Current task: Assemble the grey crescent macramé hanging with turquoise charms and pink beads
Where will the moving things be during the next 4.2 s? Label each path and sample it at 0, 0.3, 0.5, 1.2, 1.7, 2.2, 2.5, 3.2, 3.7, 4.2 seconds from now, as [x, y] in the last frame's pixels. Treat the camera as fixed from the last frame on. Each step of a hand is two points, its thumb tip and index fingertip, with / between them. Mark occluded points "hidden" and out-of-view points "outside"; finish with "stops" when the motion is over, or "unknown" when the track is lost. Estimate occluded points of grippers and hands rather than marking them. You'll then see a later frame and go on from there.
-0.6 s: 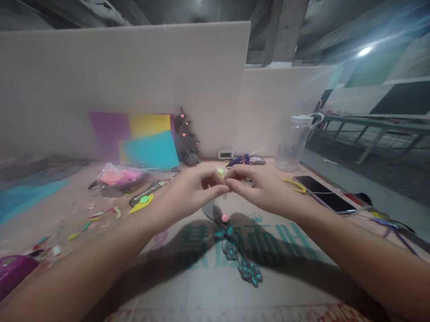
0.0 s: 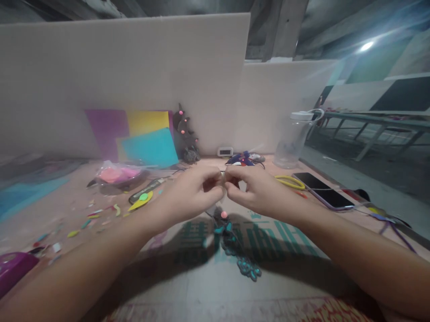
small plastic bag of neon yellow clay: [223, 179] [222, 176] [221, 169] [222, 171] [224, 179] [222, 173] [222, 171] [222, 183] [220, 178] [226, 187]
left hand: [218, 187]/[215, 194] [218, 185]/[214, 191] [220, 183]/[214, 193] [226, 181]/[221, 194] [215, 190]/[211, 197] [223, 182]/[214, 196] [224, 182]/[217, 196] [219, 187]/[206, 194] [220, 179]/[211, 194] [228, 186]/[221, 203]
right hand: [230, 188]/[230, 193] [229, 186]/[231, 190] [228, 181]/[231, 187] [225, 183]/[228, 189] [231, 188]/[231, 194] [219, 195]/[227, 186] [224, 185]/[228, 189] [227, 187]/[231, 194] [225, 180]/[225, 190] [226, 191]/[237, 199]

